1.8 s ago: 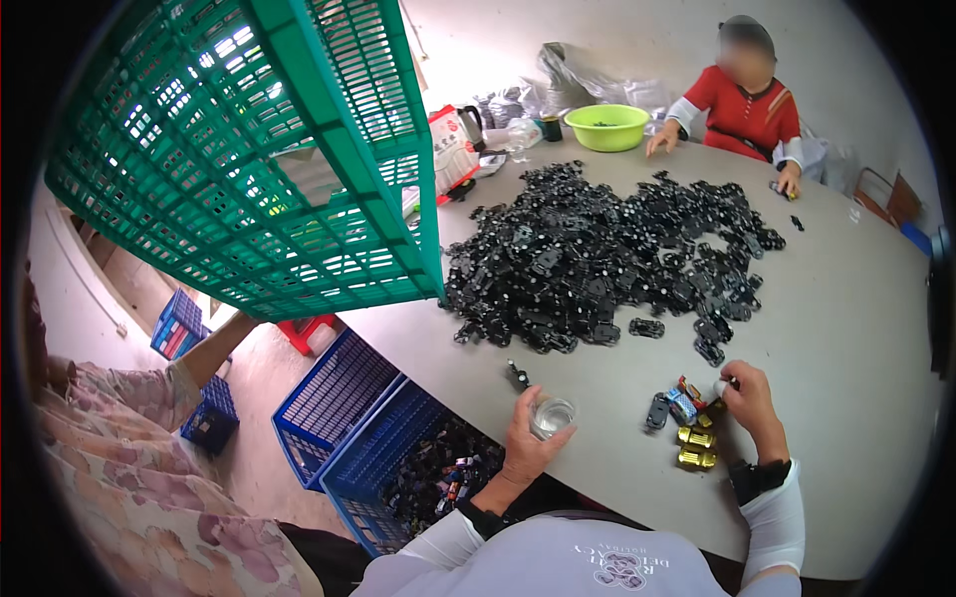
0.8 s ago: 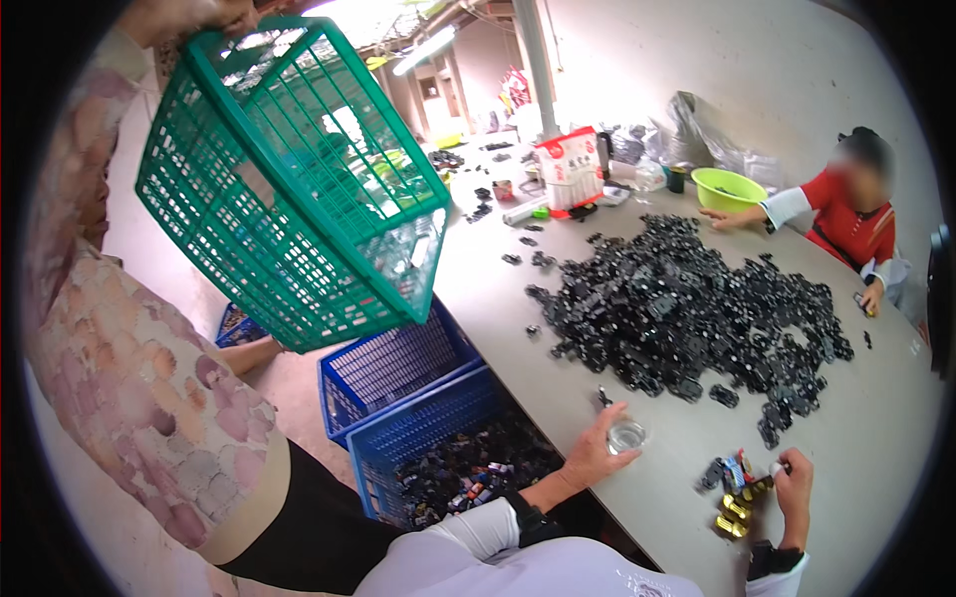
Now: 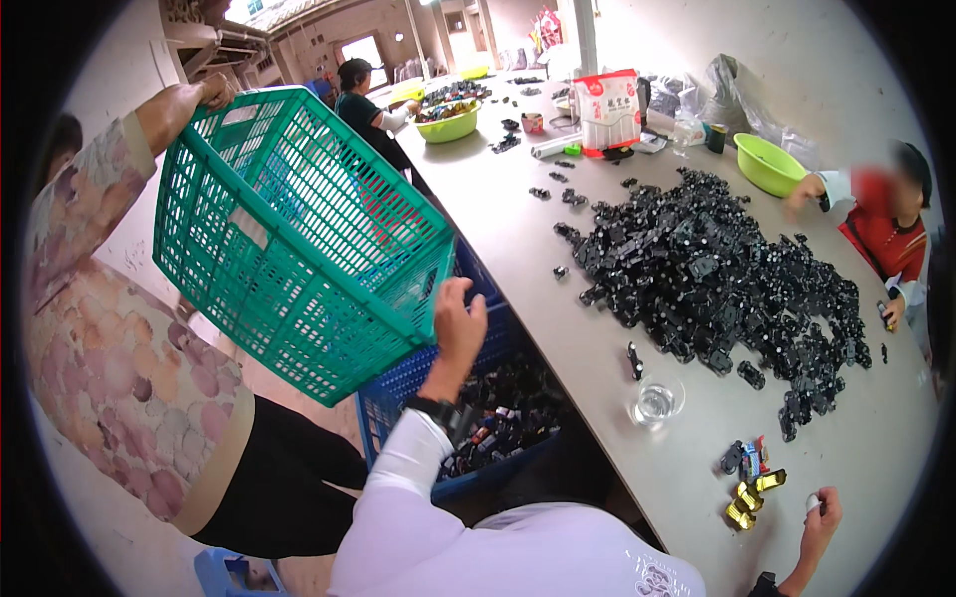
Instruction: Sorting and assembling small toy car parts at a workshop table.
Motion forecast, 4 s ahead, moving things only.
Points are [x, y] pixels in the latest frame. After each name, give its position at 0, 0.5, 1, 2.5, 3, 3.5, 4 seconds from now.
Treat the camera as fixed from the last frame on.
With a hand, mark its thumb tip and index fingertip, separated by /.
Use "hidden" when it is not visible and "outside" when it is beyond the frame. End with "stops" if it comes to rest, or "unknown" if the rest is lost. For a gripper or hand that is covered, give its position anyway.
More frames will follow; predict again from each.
green plastic crate: [303, 243] [323, 269] [328, 312] [318, 315] [358, 305] [371, 244] [371, 244]
left hand: [477, 300]/[470, 287] [450, 397]/[431, 373] [377, 360]/[365, 351] [388, 367]/[379, 373] [373, 358]/[373, 360] [439, 334]/[435, 323] [618, 333]/[630, 254]
right hand: [814, 501]/[814, 501] [811, 509]/[811, 507] [801, 531]/[805, 531] [782, 514]/[785, 511] [773, 514]/[775, 510] [775, 513]/[778, 510] [774, 506]/[778, 506]

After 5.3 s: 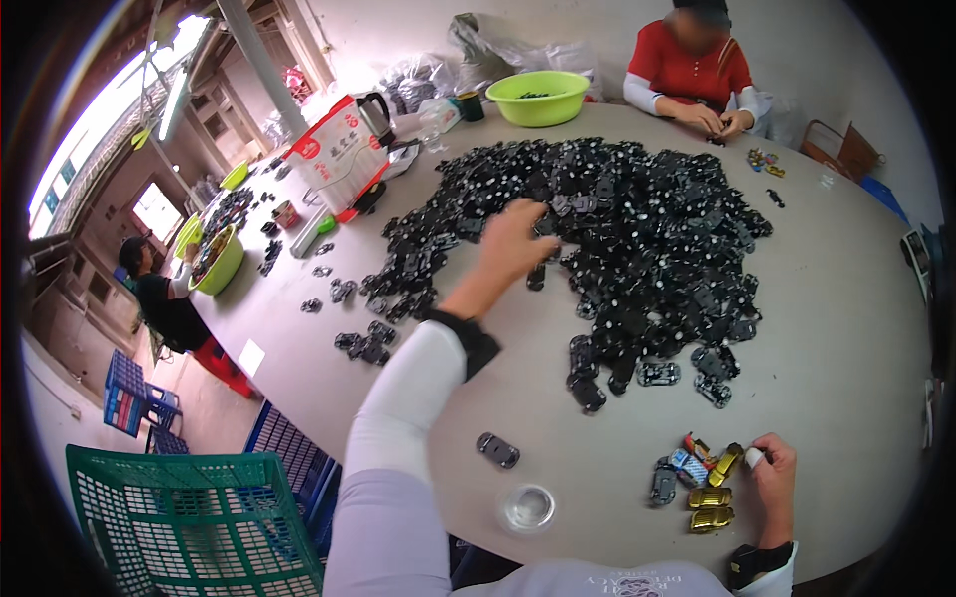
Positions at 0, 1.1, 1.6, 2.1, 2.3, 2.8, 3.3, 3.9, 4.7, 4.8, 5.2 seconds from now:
pile of black toy car chassis: [597, 246] [595, 234] [599, 233] [600, 229] [609, 226] [607, 236] [590, 239] stops
red-orange toy car body with gold interior: [710, 498] [710, 498] [710, 498] [710, 498] [710, 498] [710, 498] [710, 498] [710, 498] [673, 545] [668, 549] [692, 559]
toy car body with gold interior: [726, 464] [726, 464] [726, 464] [726, 464] [726, 464] [726, 464] [703, 480] [713, 506] stops
toy car body with gold interior: [711, 519] [711, 519] [711, 519] [711, 519] [711, 519] [711, 519] [711, 519] [711, 519] [711, 519] [678, 524] [682, 521]
left hand: [540, 243]/[532, 206] [422, 234]/[397, 225] [400, 226]/[384, 229] [411, 223]/[405, 225] [451, 209]/[447, 214] [512, 271]/[504, 243] [506, 358]/[496, 316] [419, 421]/[410, 412] [644, 547]/[644, 522] [634, 543]/[629, 523] [644, 492]/[652, 471]
right hand: [749, 454]/[751, 454] [773, 442]/[774, 443] [770, 445]/[769, 448] [759, 446]/[761, 448] [755, 447]/[756, 449] [756, 431]/[758, 423] [700, 436]/[701, 421] [744, 451]/[738, 440] [688, 511]/[698, 494] [694, 505]/[704, 487] [721, 487]/[715, 473]

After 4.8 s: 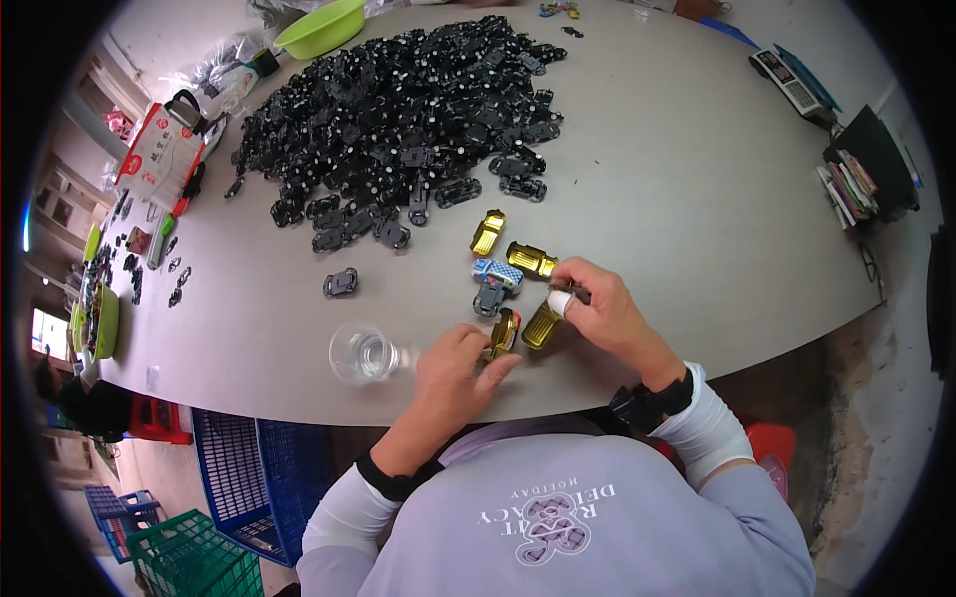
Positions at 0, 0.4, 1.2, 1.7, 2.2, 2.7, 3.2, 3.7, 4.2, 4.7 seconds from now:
black toy car chassis: [488, 297] [497, 298] [479, 279] [496, 280] [478, 303] [485, 315] [493, 316] [528, 340] [497, 338] [529, 332]
blue checkered toy car body: [497, 272] [497, 272] [497, 272] [497, 272] [497, 272] [531, 266] [528, 302] [577, 315] [551, 322] [572, 316]
black toy car chassis: [523, 188] [523, 188] [523, 188] [532, 195] [540, 237] stops
red-orange toy car body with gold interior: [503, 331] [503, 312] stops
left hand: [512, 366]/[493, 345] [497, 309]/[490, 283] [487, 296]/[468, 263] [487, 287]/[494, 264] [478, 301]/[478, 283] [489, 317]/[488, 282] [499, 318]/[500, 288] [537, 313]/[536, 300] [513, 352]/[519, 308] [531, 333]/[533, 296]
right hand: [555, 302]/[557, 281] [579, 277]/[564, 265] [563, 230]/[559, 228] [553, 203]/[548, 194] [570, 250]/[569, 231] [531, 276]/[513, 232] [555, 310]/[560, 284] [604, 318]/[585, 307] [551, 349]/[548, 312] [569, 348]/[574, 306]

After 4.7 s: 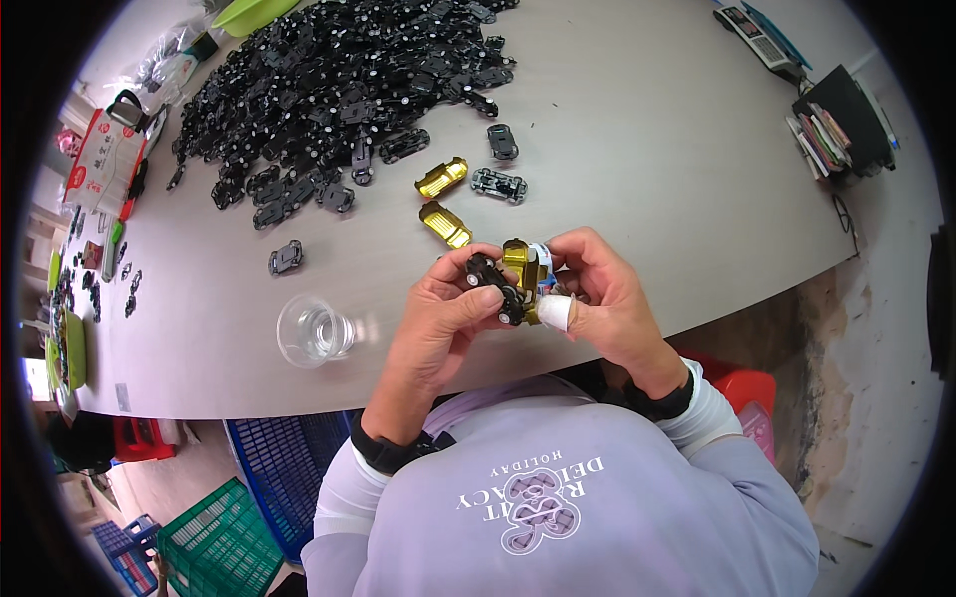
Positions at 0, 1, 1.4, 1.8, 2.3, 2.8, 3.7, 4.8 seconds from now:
black toy car chassis: [494, 290] [507, 282] [515, 276] [521, 291] [532, 285] [534, 310] [505, 306] [476, 313]
blue checkered toy car body: [542, 269] [540, 272] [539, 266] [523, 281] [529, 283] [534, 301] [495, 299] hidden
toy car body with gold interior: [518, 266] [518, 266] [518, 266] [518, 266] [518, 266] [518, 266] [518, 266] [498, 224]
left hand: [497, 291]/[496, 249] [516, 289]/[510, 246] [524, 285]/[518, 243] [518, 306]/[518, 257] [518, 306]/[524, 258] [527, 320]/[535, 298] [500, 299]/[504, 281] [459, 327]/[454, 294]
right hand: [541, 304]/[543, 257] [542, 308]/[544, 265] [540, 300]/[546, 261] [540, 315]/[524, 265] [540, 313]/[529, 274] [558, 291]/[550, 280] [552, 285]/[554, 271] [524, 239]/[527, 225]

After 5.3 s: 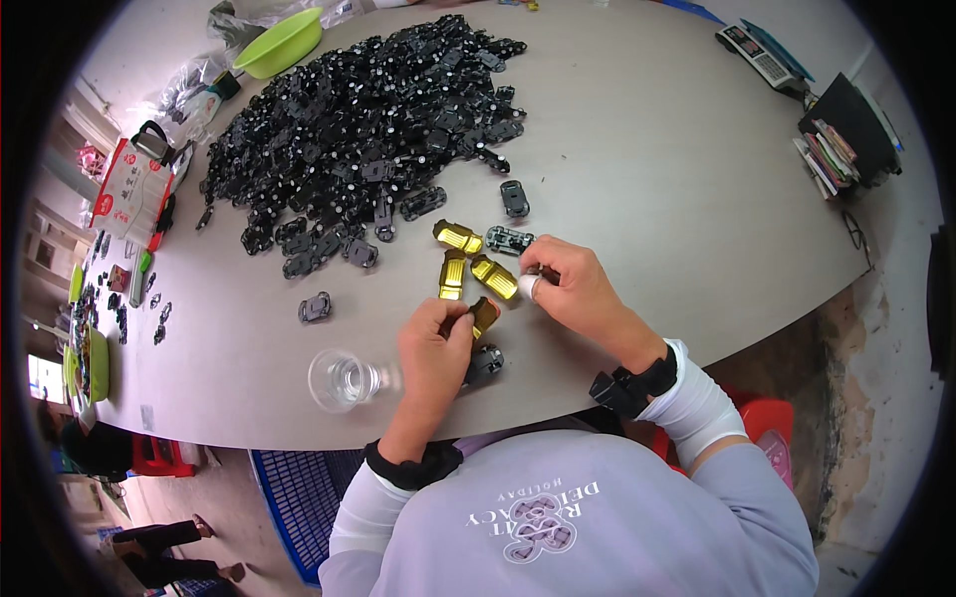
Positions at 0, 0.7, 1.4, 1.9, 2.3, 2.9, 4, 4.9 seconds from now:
black toy car chassis: [509, 240] [509, 240] [517, 256] [523, 268] [507, 316] [526, 342] [521, 331] [541, 365]
red-orange toy car body with gold interior: [481, 318] [546, 296] [571, 296] [583, 303] [585, 321] [570, 335] [575, 324] [556, 342]
left hand: [466, 321]/[467, 314] [494, 314]/[488, 305] [511, 250]/[523, 232] [525, 279]/[525, 238] [507, 309]/[516, 280] [541, 356]/[537, 298] [511, 333]/[521, 295] [541, 370]/[546, 318]
right hand: [527, 286]/[525, 268] [547, 291]/[547, 273] [569, 294]/[569, 278] [597, 297]/[593, 277] [602, 325]/[589, 319] [571, 336]/[563, 314] [570, 345]/[568, 301] [562, 368]/[554, 342]

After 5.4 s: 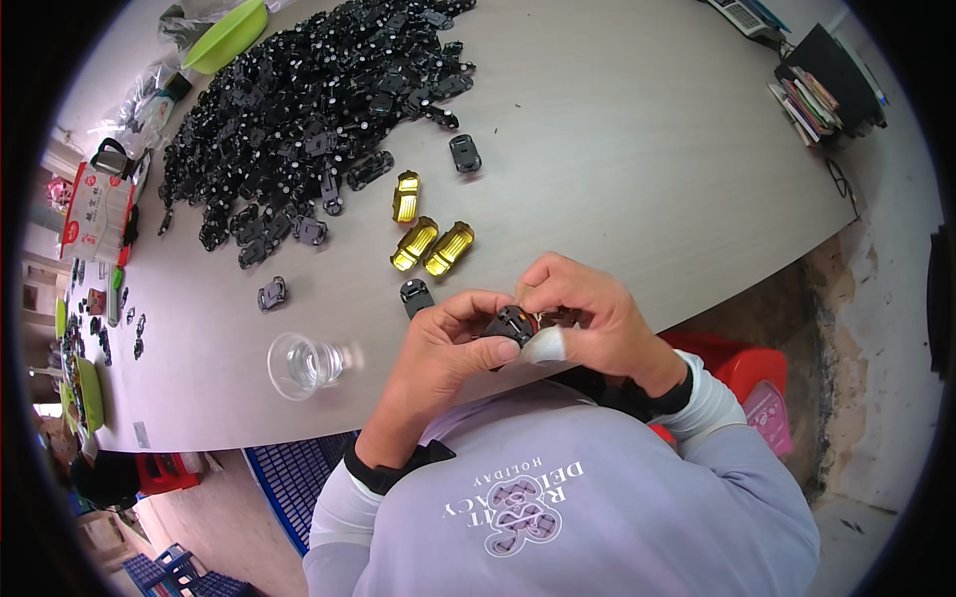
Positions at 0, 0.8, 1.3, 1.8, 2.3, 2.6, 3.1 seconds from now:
black toy car chassis: [511, 325] [488, 298] [483, 321] [480, 350] [483, 345] [485, 342] [386, 557]
red-orange toy car body with gold interior: [530, 318] [466, 296] [488, 310] [473, 353] [483, 346] [489, 343] [385, 556]
left hand: [511, 341]/[514, 309] [492, 314]/[467, 268] [487, 337]/[483, 302] [491, 363]/[485, 342] [478, 314]/[473, 305] [472, 351]/[469, 339] [391, 556]/[387, 555]
right hand: [530, 336]/[531, 306] [520, 304]/[523, 292] [516, 311]/[514, 297] [505, 335]/[503, 330] [521, 283]/[522, 280] [520, 275]/[519, 272] [525, 269]/[522, 266]

